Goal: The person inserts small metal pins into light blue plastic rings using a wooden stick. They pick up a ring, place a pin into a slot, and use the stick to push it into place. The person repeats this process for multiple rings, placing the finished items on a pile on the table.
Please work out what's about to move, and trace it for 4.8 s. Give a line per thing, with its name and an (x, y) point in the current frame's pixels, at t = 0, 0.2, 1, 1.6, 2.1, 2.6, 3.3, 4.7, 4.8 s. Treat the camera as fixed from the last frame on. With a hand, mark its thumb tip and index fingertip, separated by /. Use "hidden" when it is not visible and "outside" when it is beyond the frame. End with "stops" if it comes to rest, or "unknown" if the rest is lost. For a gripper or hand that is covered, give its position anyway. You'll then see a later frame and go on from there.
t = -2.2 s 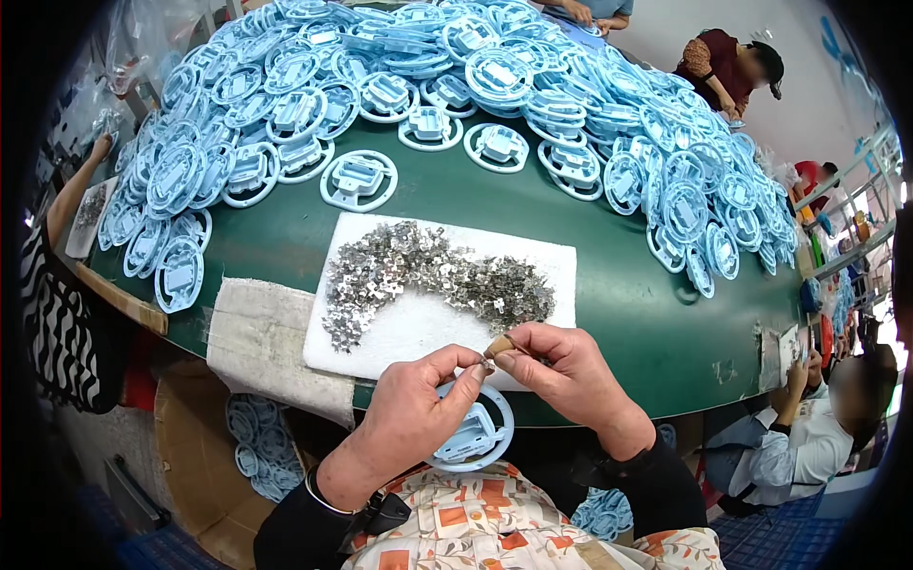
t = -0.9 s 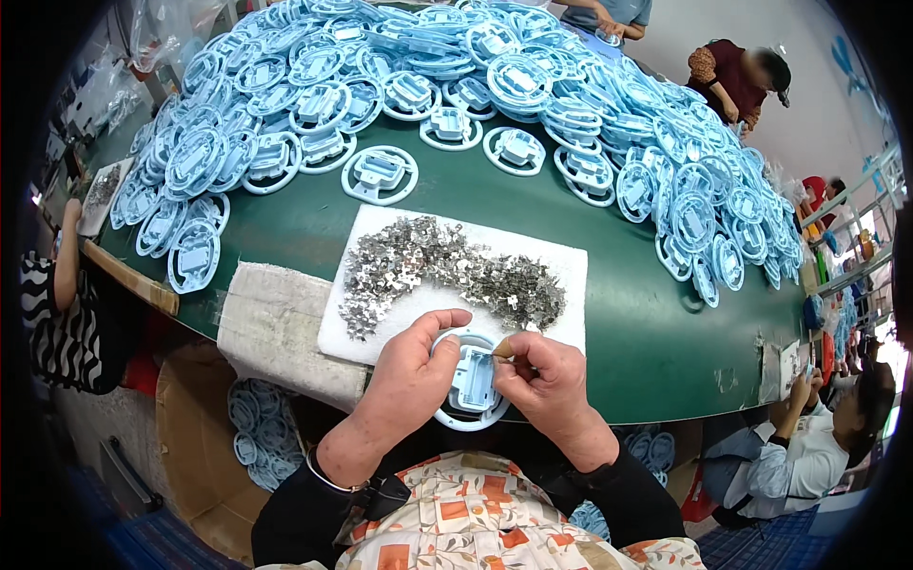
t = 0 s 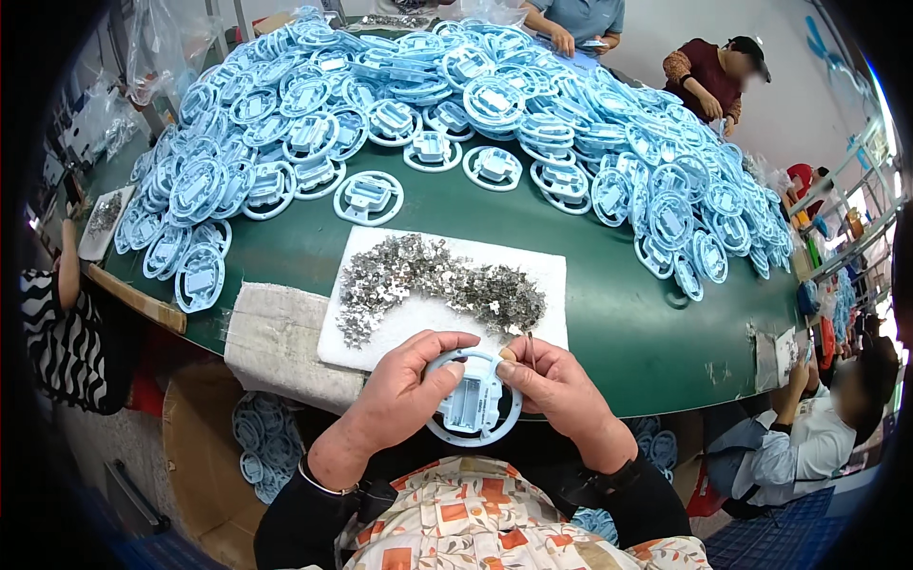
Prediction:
light blue plastic ring: (472, 398) (481, 406) (453, 405) (406, 433) (394, 415) (393, 414) (441, 378) stops
thin stick tool: (531, 351) (536, 353) (440, 342) (374, 331) (398, 322) (403, 319) (459, 355) (442, 348) (440, 345)
small metal pin clip: hidden hidden hidden hidden hidden (398, 322) (455, 360) hidden hidden
left hand: (453, 370)/(469, 342) (468, 392)/(480, 347) (448, 380)/(488, 375) (383, 421)/(400, 384) (372, 411)/(389, 377) (363, 392)/(384, 371) (424, 344)/(426, 333) stops
right hand: (500, 364)/(500, 371) (503, 367)/(505, 376) (479, 383)/(483, 365) (389, 337)/(391, 325) (408, 330)/(409, 321) (404, 327)/(408, 322) (464, 365)/(467, 356) (473, 379)/(448, 344) (475, 378)/(449, 347)

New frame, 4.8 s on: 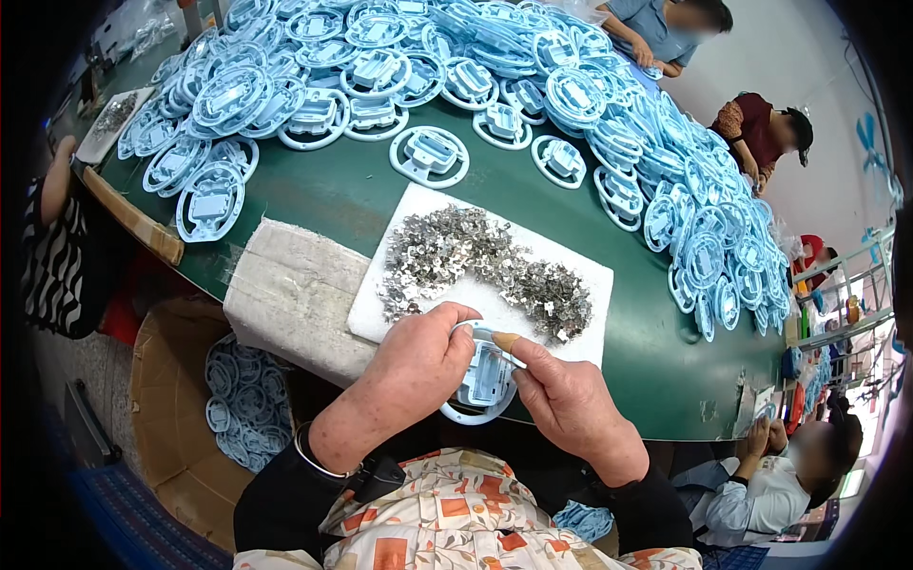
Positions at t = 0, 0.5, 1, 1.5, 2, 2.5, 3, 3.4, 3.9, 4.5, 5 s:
light blue plastic ring: (479, 375) (480, 374) (477, 376) (501, 400) (486, 392) (478, 399) (246, 406) hidden hidden hidden hidden
light blue plastic ring: (428, 157) (428, 157) (428, 157) (428, 157) (428, 157) (428, 157) (428, 157) (428, 157) (448, 157) (562, 404) (457, 430)
thin stick tool: (486, 336) (490, 338) (478, 333) (544, 351) (582, 354) (534, 362) (562, 357) (586, 365) (609, 374) (614, 386) (502, 331)
left hand: (464, 328)/(466, 319) (463, 327)/(465, 320) (461, 327)/(464, 321) (486, 354)/(506, 344) (489, 372)/(521, 352) (481, 386)/(519, 375) (231, 363)/(286, 360) (201, 289)/(208, 281) (454, 162)/(449, 114) (556, 428)/(598, 375) (451, 400)/(464, 397)
right hand: (516, 379)/(498, 342) (534, 380)/(504, 343) (530, 378)/(499, 338) (548, 376)/(529, 361) (576, 376)/(552, 376) (513, 394)/(521, 389) (564, 378)/(549, 379) (598, 378)/(580, 381) (599, 384)/(588, 377) (585, 398)/(565, 392) (492, 348)/(490, 329)

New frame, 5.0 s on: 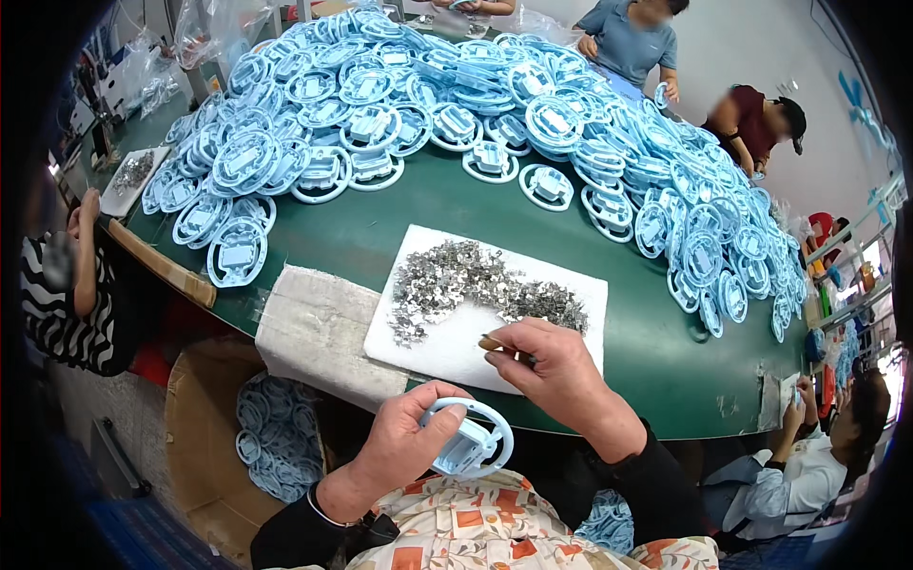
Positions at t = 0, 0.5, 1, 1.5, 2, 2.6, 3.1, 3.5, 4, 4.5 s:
light blue plastic ring: (466, 439) (459, 444) (472, 438) (471, 437) (468, 430) (475, 394) (491, 375) (511, 329) (525, 391) (518, 377)
thin stick tool: (499, 346) (451, 336) (504, 299) (478, 314) (486, 321) (547, 335) (568, 357) (586, 357) (597, 368) (567, 355)
small metal pin clip: hidden hidden hidden hidden (489, 327) (515, 344) (528, 361) (551, 374) (565, 392) (548, 370)
left hand: (458, 411)/(471, 408) (457, 417)/(464, 416) (473, 415)/(478, 415) (473, 412)/(478, 412) (469, 397)/(475, 403) (462, 363)/(478, 355) (475, 338)/(486, 328) (472, 321)/(471, 297) (530, 400)/(527, 348) (528, 383)/(512, 337)
right hand: (492, 362)/(489, 345) (463, 346)/(468, 338) (514, 316)/(512, 304) (498, 320)/(496, 310) (504, 331)/(501, 319) (521, 349)/(519, 341) (537, 367)/(536, 359) (562, 372)/(552, 372) (574, 387)/(559, 381) (552, 377)/(555, 366)

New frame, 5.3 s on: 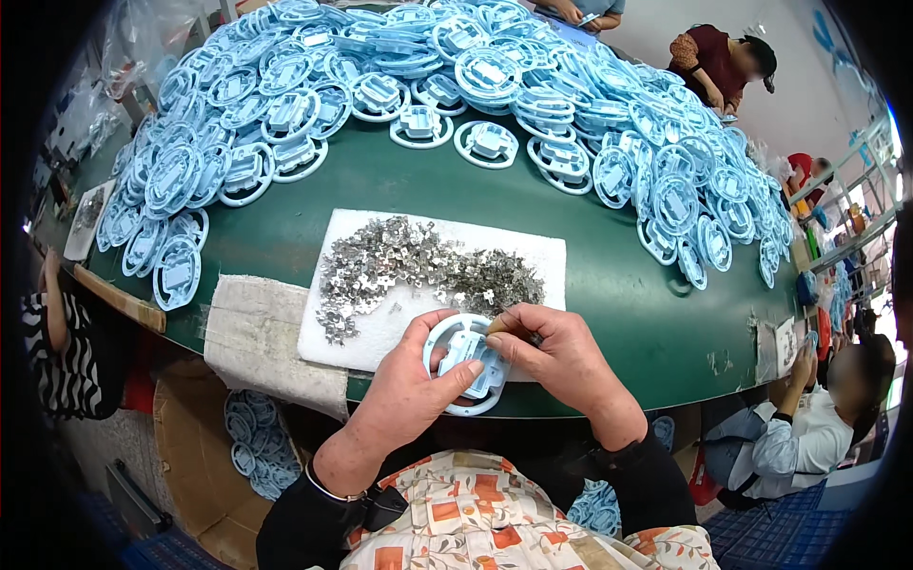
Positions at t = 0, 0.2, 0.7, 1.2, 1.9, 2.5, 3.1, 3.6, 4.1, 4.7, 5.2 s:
thin stick tool: (505, 326) (505, 325) (504, 321) (512, 313) (464, 341) (487, 335) (487, 335) (491, 335) (493, 339) (487, 335) (484, 338)
right hand: (493, 343)/(496, 336) (491, 341)/(493, 336) (492, 340)/(498, 333) (501, 332)/(503, 324) (491, 349)/(496, 340) (521, 366)/(495, 329) (524, 367)/(494, 330) (523, 365)/(500, 335) (534, 374)/(509, 343) (523, 367)/(502, 335) (528, 367)/(503, 340)

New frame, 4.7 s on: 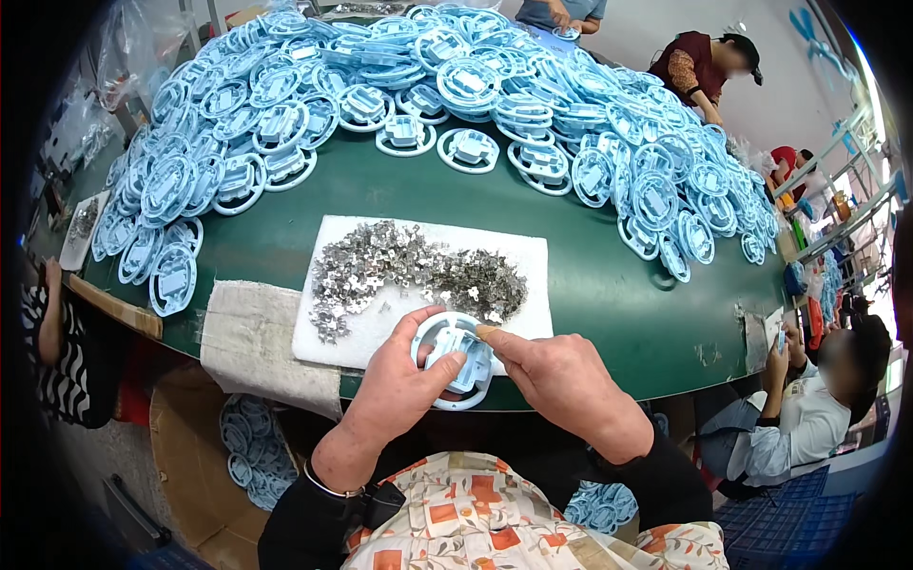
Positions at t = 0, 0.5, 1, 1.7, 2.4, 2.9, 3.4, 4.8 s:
light blue plastic ring: (454, 361) (454, 364) (465, 372) (433, 368) (463, 354) (453, 408) (416, 389) (404, 423)
thin stick tool: (472, 332) (469, 336) (516, 330) hidden hidden hidden hidden (421, 318)
left hand: (462, 356)/(446, 315) (463, 359)/(443, 318) (459, 372)/(454, 322) (434, 344)/(472, 329) (429, 338)/(438, 312) (435, 386)/(421, 340) unknown
right hand: (508, 362)/(487, 331) (513, 362)/(488, 336) (505, 349)/(503, 361) (525, 357)/(505, 342) (501, 400)/(490, 370) (483, 395)/(482, 394) (446, 382)/(448, 387) (392, 348)/(390, 346)

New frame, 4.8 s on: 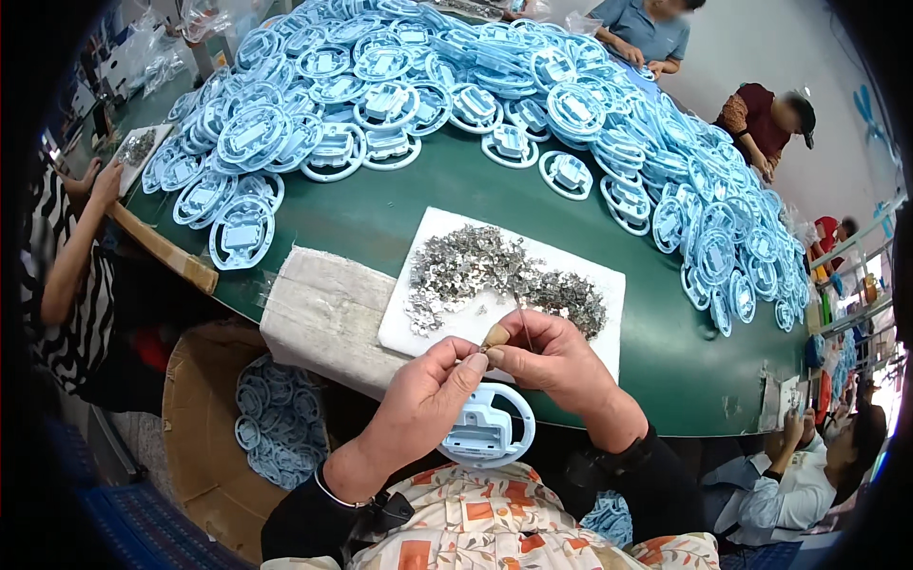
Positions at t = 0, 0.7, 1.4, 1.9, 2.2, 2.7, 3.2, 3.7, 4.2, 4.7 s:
light blue plastic ring: (484, 425) (511, 383) (513, 381) (514, 380) (517, 380) (518, 379) (519, 382) (519, 379) (510, 383) (533, 394)
thin stick tool: (525, 328) (604, 368) (556, 354) (527, 346) (537, 360) (534, 358) (536, 357) (530, 356) (556, 358) (581, 359)
small metal pin clip: (484, 353) (568, 375) (538, 364) hidden hidden hidden hidden hidden hidden hidden
left hand: (478, 360)/(488, 363) (519, 375)/(510, 341) (513, 365)/(507, 341) (515, 368)/(505, 342) (514, 368)/(504, 341) (516, 368)/(506, 339) (519, 372)/(507, 339) (516, 366)/(506, 339) (514, 372)/(503, 343) (521, 382)/(521, 343)
right hand: (492, 351)/(486, 348) (570, 378)/(570, 377) (544, 370)/(548, 363) (548, 383)/(546, 359) (563, 388)/(554, 363) (576, 396)/(552, 359) (570, 394)/(563, 373) (572, 377)/(556, 362) (561, 386)/(550, 375) (577, 373)/(565, 378)

